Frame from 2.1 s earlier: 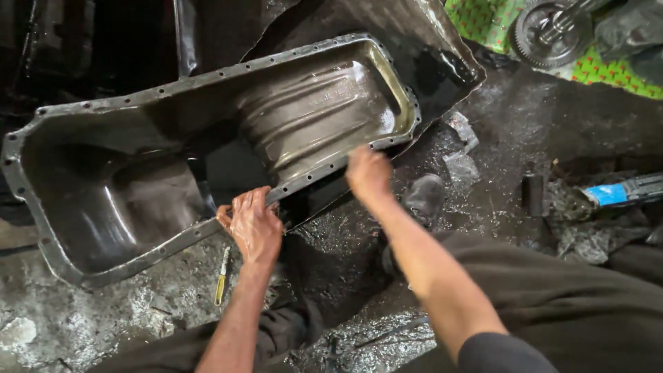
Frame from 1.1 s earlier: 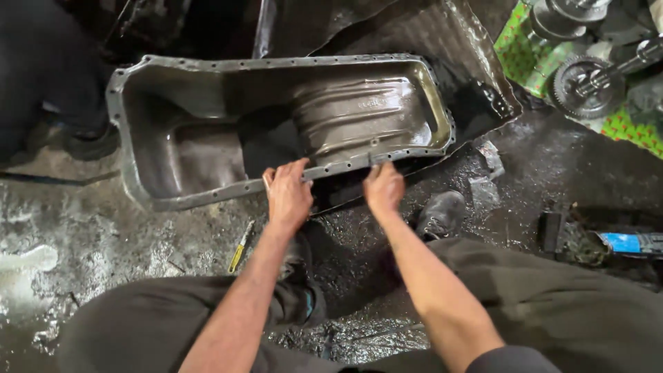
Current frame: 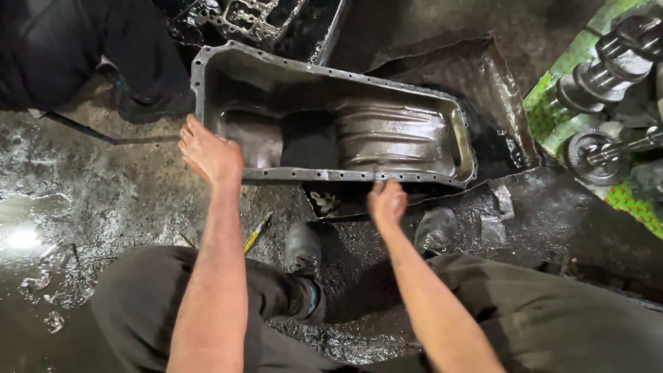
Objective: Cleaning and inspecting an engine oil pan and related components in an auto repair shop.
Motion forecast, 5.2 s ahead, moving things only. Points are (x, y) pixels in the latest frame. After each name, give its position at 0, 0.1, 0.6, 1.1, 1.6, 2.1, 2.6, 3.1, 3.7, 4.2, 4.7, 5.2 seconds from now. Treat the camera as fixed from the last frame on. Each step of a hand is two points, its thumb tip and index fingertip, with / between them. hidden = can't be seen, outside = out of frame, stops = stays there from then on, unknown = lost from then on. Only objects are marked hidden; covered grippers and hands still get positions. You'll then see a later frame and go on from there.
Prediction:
metal engine oil pan: (326, 122) (329, 125) (342, 125) (339, 127) (346, 138) (351, 132) (344, 125) (355, 134) (332, 127) (352, 115) (364, 118) (363, 125)
small flat metal ring scraper: (380, 176) (354, 178) (373, 174) (354, 163) (388, 122) (384, 170) (401, 170) (404, 171) (414, 155) (418, 160) (427, 150) (384, 82)
left hand: (220, 141)/(189, 117) (224, 143)/(188, 117) (240, 149)/(204, 121) (234, 149)/(198, 122) (255, 153)/(214, 125) (250, 144)/(209, 119) (221, 118)/(203, 112) (222, 120)/(214, 111) (223, 137)/(206, 128) (236, 129)/(228, 120) (256, 148)/(245, 141) (256, 158)/(246, 155)
right hand: (377, 181)/(380, 189) (350, 183)/(353, 191) (371, 182)/(375, 187) (353, 174)/(359, 175) (383, 138)/(385, 151) (387, 167)/(381, 169) (396, 172)/(396, 176) (410, 170)/(401, 167) (407, 159)/(398, 158) (413, 159)/(401, 158) (421, 155)/(408, 153) (382, 91)/(383, 87)

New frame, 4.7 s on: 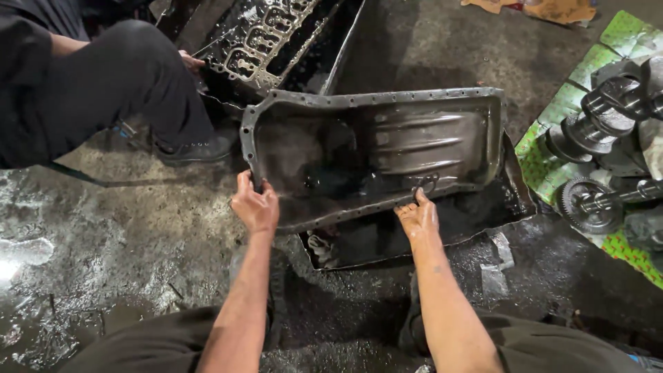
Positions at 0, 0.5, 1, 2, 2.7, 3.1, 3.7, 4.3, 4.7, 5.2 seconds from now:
metal engine oil pan: (368, 153) (369, 160) (368, 159) (383, 178) (385, 176) (394, 172) (399, 177) (418, 161) (422, 156) (413, 157)
small flat metal ring scraper: (426, 184) (388, 122) (366, 100) (374, 131) (376, 138) (384, 136) (407, 123) (454, 107) (466, 100) (456, 104)
left hand: (264, 180)/(255, 174) (265, 191)/(255, 187) (265, 203)/(251, 191) (273, 229)/(257, 221) (282, 235)/(266, 230) (282, 236)/(270, 233) (274, 225)/(268, 219) (282, 198)/(277, 188) (291, 192)/(285, 182) (285, 195)/(280, 184)
right hand: (421, 188)/(408, 187) (387, 130)/(387, 125) (361, 104)/(362, 104) (363, 142)/(363, 144) (367, 147)/(370, 146) (373, 148)/(373, 149) (395, 137)/(388, 141) (442, 117)/(434, 119) (452, 111)/(443, 113) (441, 115)/(435, 115)

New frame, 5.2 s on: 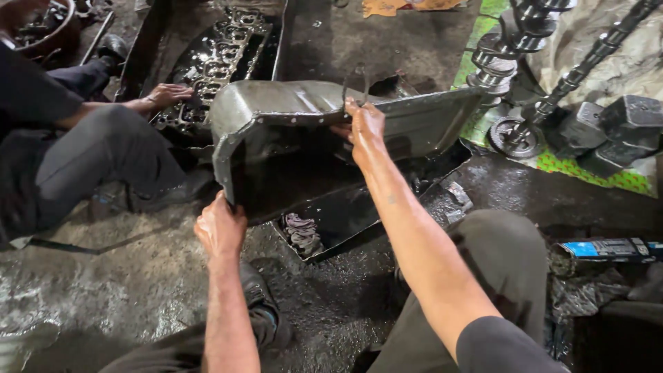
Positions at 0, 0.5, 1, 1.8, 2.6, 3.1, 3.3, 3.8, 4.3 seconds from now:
metal engine oil pan: (337, 140) (337, 158) (344, 156) (332, 155) (351, 155) (350, 151) (351, 153) (345, 151) (331, 152)
small flat metal ring scraper: (356, 87) (317, 119) (313, 125) (364, 139) (391, 128) (361, 132) (363, 133) (355, 141) (356, 142)
left hand: (237, 205)/(230, 197) (239, 231)/(233, 232) (249, 233)/(237, 226) (246, 178)/(238, 173) (256, 177)/(251, 169) (254, 180)/(251, 171) (254, 180)/(250, 171) (256, 182)/(253, 174) (236, 187)/(235, 176)
right hand: (347, 99)/(344, 101) (312, 130)/(309, 132) (310, 138)/(308, 142) (356, 147)/(351, 151) (384, 137)/(385, 138) (357, 142)/(357, 143) (359, 143)/(359, 143) (358, 150)/(353, 154) (360, 151)/(362, 155)

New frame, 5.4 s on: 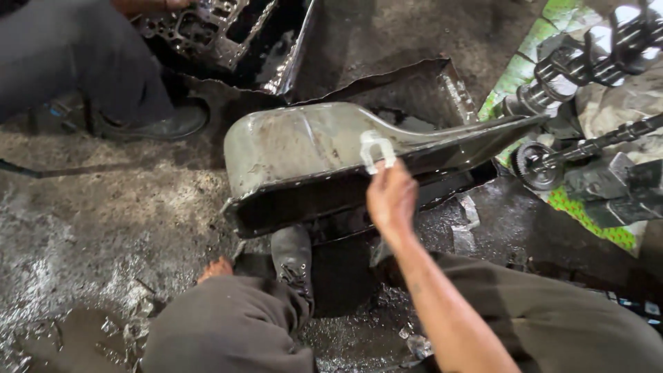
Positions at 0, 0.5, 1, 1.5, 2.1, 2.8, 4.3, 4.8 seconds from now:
metal engine oil pan: (363, 161) (363, 161) (363, 161) (399, 165) (395, 173) (397, 179) stops
small flat metal ring scraper: (376, 150) (399, 157) (350, 161) (407, 152) (427, 161) (387, 171) (449, 153) (466, 152)
yellow utility knife: (236, 255) (126, 166) (303, 137) (291, 187) (305, 191) (324, 184) (281, 186) (278, 192)
left hand: (223, 236)/(214, 234) (134, 189)/(123, 191) (291, 159)/(282, 142) (294, 200)/(282, 193) (307, 206)/(300, 201) (323, 200)/(318, 197) (293, 196)/(286, 192) (289, 200)/(279, 195)
right hand: (385, 164)/(386, 167) (401, 153)/(405, 160) (362, 164)/(365, 168) (407, 159)/(409, 166) (424, 172)/(444, 148) (396, 173)/(401, 145) (444, 162)/(452, 140) (461, 160)/(469, 141)

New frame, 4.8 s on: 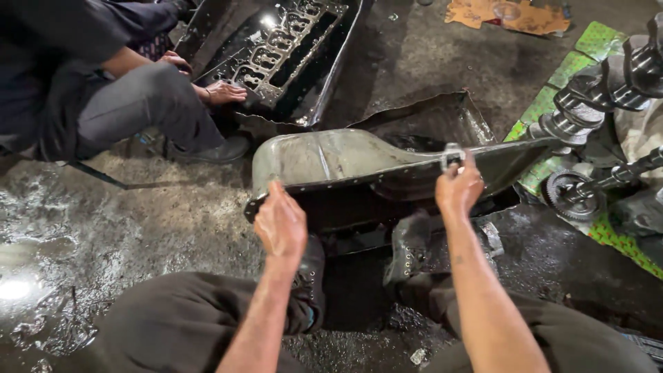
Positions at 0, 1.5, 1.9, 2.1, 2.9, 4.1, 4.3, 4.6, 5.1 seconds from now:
metal engine oil pan: (383, 176) (378, 175) (378, 172) (383, 171) (374, 174) (359, 168) (360, 171) (363, 169) (367, 172)
small flat metal ring scraper: (453, 157) (413, 157) (427, 148) (387, 162) (416, 158) (391, 164) (387, 165) (433, 147) (415, 159)
yellow utility knife: (280, 184) (294, 180) (289, 185) (274, 189) (291, 186) (295, 181) stops
left hand: (287, 189)/(280, 186) (293, 192)/(290, 185) (289, 194)/(285, 186) (279, 195)/(276, 186) (294, 193)/(291, 186) stops
right hand: (447, 165)/(455, 148) (410, 164)/(415, 144) (423, 158)/(430, 139) (391, 167)/(396, 144) (410, 166)/(416, 145) (410, 163)/(404, 149) (396, 165)/(392, 158) (431, 158)/(424, 148) (411, 164)/(411, 153)

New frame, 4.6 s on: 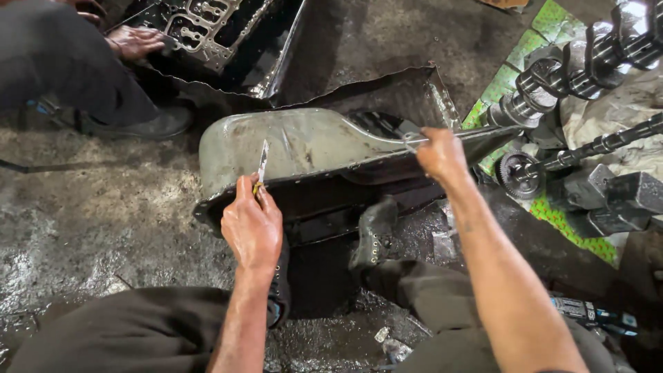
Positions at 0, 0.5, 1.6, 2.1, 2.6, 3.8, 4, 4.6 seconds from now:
metal engine oil pan: (340, 164) (345, 167) (365, 170) stops
small flat metal ring scraper: (412, 136) (392, 147) (366, 148) (370, 147) (353, 153) (411, 143) (362, 152) (415, 139)
yellow utility knife: (261, 176) (260, 178) (294, 176) (279, 172) (290, 174) (223, 186) (287, 179) (283, 171)
left hand: (262, 188)/(256, 180) (263, 189)/(256, 182) (288, 185)/(283, 181) (275, 180)/(270, 179) (286, 185)/(282, 181) (230, 188)/(223, 182) (283, 191)/(282, 182) (296, 179)/(292, 171)
right hand: (410, 148)/(402, 136) (388, 154)/(387, 140) (382, 159)/(388, 133) (388, 159)/(394, 130) (370, 166)/(376, 141) (413, 151)/(422, 132) (374, 157)/(378, 134) (413, 148)/(421, 126)

